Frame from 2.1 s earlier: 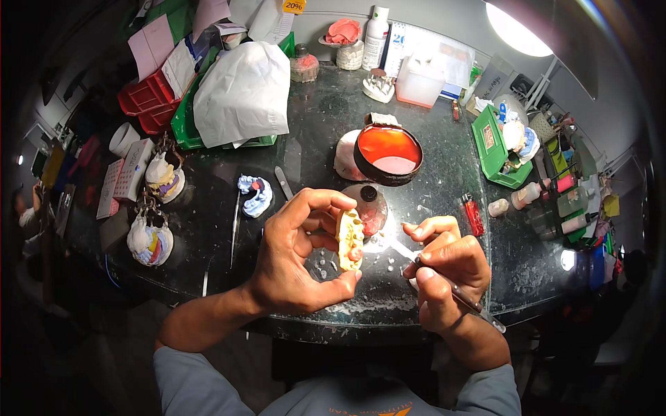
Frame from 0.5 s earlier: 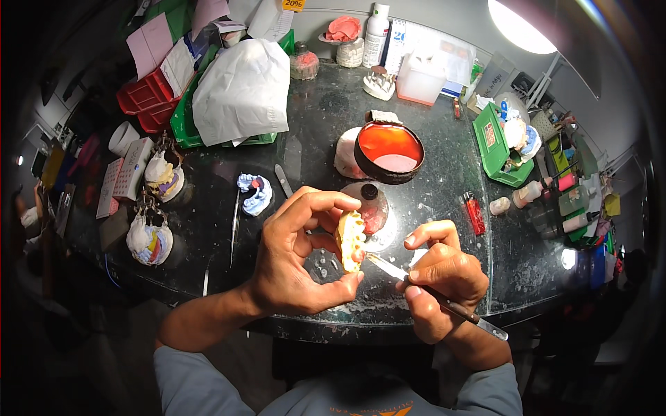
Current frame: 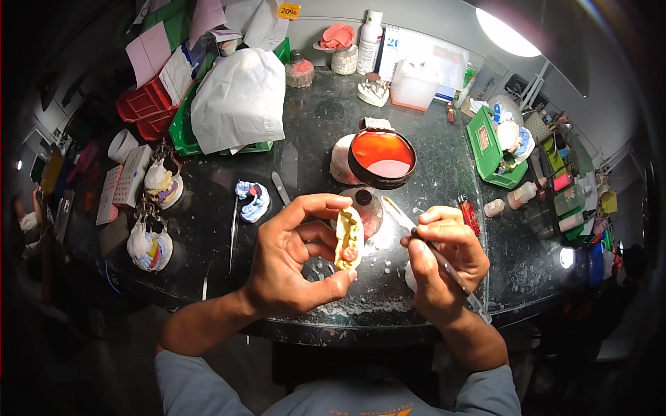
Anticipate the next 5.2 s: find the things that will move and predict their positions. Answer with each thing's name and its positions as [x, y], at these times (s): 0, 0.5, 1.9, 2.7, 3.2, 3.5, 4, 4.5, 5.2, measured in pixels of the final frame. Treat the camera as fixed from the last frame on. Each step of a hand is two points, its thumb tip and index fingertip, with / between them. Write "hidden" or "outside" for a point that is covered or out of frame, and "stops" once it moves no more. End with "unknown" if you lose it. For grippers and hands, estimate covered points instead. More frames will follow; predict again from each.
yellow plaster dental model: [349, 238] [336, 221] [361, 244] [363, 248] [360, 245] [341, 227] [347, 233] [350, 233] [353, 250]
wax knife with wooden handle: [436, 255] [463, 205] [433, 293] [438, 294] [447, 276] [437, 245] [427, 242] [443, 254] [425, 309]
left hand: [348, 280]/[346, 202] [339, 262]/[329, 183] [354, 288]/[362, 208] [356, 291]/[366, 213] [357, 290]/[359, 211] [352, 266]/[324, 197] [352, 269]/[346, 198] [337, 241]/[330, 214] [350, 273]/[325, 267]
right hand: [410, 247]/[421, 234] [422, 190]/[429, 182] [401, 283]/[410, 273] [410, 289]/[423, 280] [420, 264]/[435, 254] [410, 231]/[417, 220] [398, 229]/[406, 219] [410, 244]/[425, 231] [392, 293]/[418, 283]

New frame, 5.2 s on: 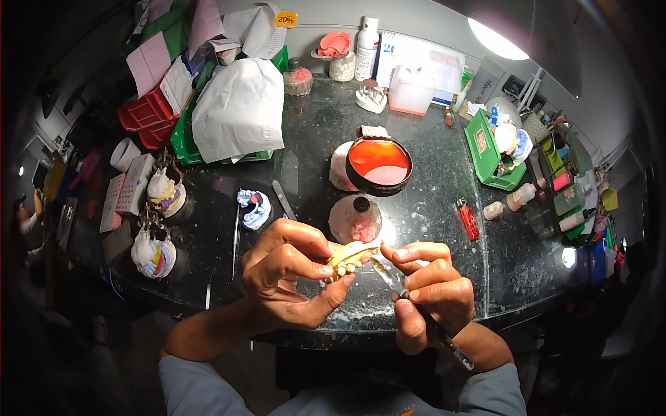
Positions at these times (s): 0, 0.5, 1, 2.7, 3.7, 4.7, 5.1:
right hand: [391, 298]/[416, 287] [387, 299]/[410, 291] [389, 304]/[411, 298] [385, 306]/[407, 301] [385, 306]/[405, 301] [388, 307]/[409, 303] [387, 307]/[410, 303]

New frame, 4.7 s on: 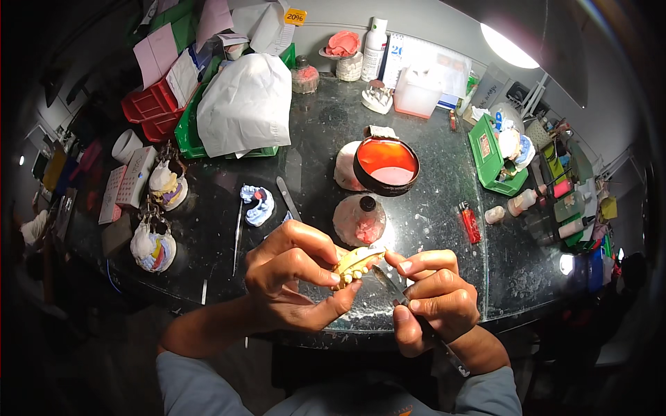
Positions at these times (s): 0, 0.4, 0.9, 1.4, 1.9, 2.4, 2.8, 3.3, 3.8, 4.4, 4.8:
yellow plaster dental model: [356, 262] [354, 260] [356, 261] [357, 261] [356, 250] stops
right hand: [393, 306]/[414, 302] [392, 306]/[415, 302] [393, 305]/[417, 302] [392, 304]/[417, 301] [395, 297]/[413, 289] [390, 292]/[395, 286] [390, 291]/[395, 287] [384, 298]/[394, 287] [384, 295]/[394, 288] [385, 296]/[396, 290] [393, 287]/[409, 284]

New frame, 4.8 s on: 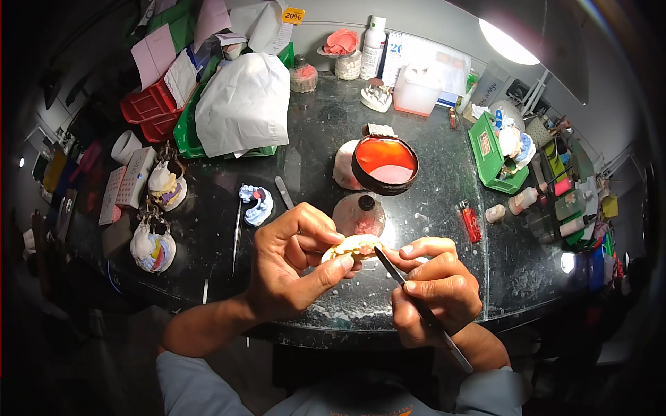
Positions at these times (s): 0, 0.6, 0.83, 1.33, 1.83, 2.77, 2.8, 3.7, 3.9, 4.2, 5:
yellow plaster dental model: [351, 246] [351, 246] [351, 246] [351, 246] [351, 248] [358, 249] [358, 249] [345, 250] [340, 240] [341, 227] [347, 241]
wax knife with wooden handle: [423, 308] [421, 308] [423, 308] [423, 311] [425, 312] [434, 297] [433, 298] [438, 282] [431, 264] [451, 206] [500, 190]
left hand: [343, 261]/[336, 242] [344, 258]/[336, 242] [343, 259]/[335, 243] [342, 262]/[332, 244] [343, 263]/[333, 247] [345, 254]/[333, 242] [345, 255]/[333, 243] [339, 260]/[328, 241] [337, 247]/[324, 218] [337, 230]/[333, 210] [344, 230]/[341, 213]
right hand: [392, 288]/[408, 284] [388, 287]/[405, 284] [391, 286]/[407, 283] [388, 288]/[403, 285] [392, 289]/[406, 286] [406, 280]/[418, 275] [406, 279]/[418, 274] [409, 261]/[419, 252] [398, 248]/[410, 235] [431, 211]/[442, 194] [480, 179]/[474, 178]

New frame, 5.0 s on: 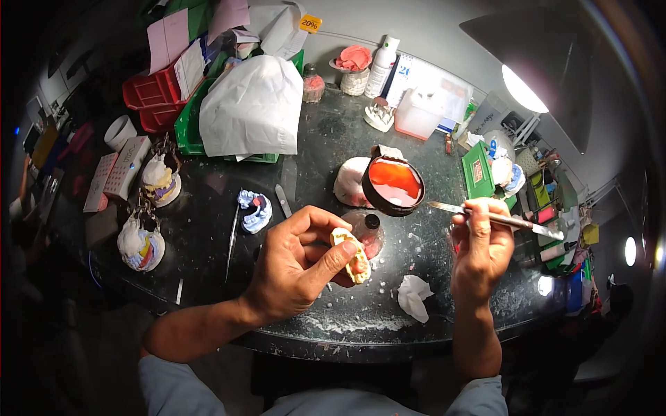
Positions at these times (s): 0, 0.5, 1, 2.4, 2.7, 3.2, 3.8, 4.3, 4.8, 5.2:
wax knife with wooden handle: [495, 217] [445, 282] [445, 287] [451, 286] [481, 231] [491, 222] [447, 284] [442, 288] stops
left hand: [351, 245]/[347, 228] [353, 254]/[356, 237] stops
right hand: [478, 206]/[472, 205] [436, 280]/[427, 274] [428, 283]/[424, 277] [436, 281]/[431, 274] [461, 220]/[461, 211] [470, 209]/[467, 205] [434, 279]/[424, 273] [425, 286]/[419, 278] [428, 286]/[424, 278] [429, 285]/[426, 278]

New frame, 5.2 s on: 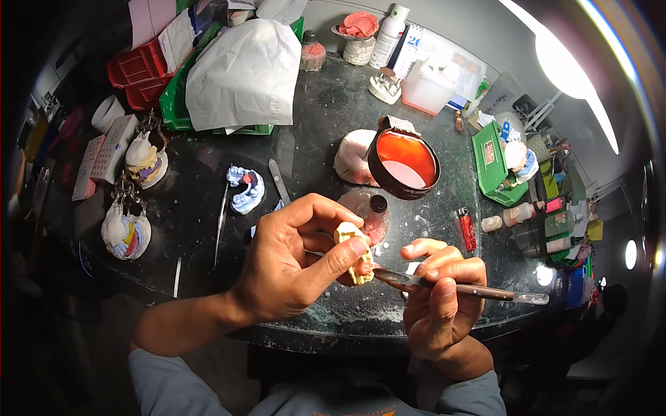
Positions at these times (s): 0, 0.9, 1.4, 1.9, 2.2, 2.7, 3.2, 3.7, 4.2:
wax knife with wooden handle: [461, 288] [463, 289] [463, 288] [462, 292] [461, 293] [463, 293] [465, 292] [445, 309] [426, 321]
left hand: [357, 246]/[357, 224] [357, 251]/[356, 228] [358, 250]/[356, 228] [358, 246]/[355, 229] [358, 247]/[354, 229] [358, 247]/[355, 229] [356, 244]/[356, 225] [351, 226]/[377, 227] [348, 231]/[379, 233]
right hand: [443, 282]/[440, 273] [445, 282]/[443, 276] [447, 282]/[442, 273] [440, 285]/[439, 276] [437, 287]/[437, 277] [442, 287]/[440, 279] [444, 285]/[442, 277] [415, 306]/[434, 288] [397, 308]/[424, 300]

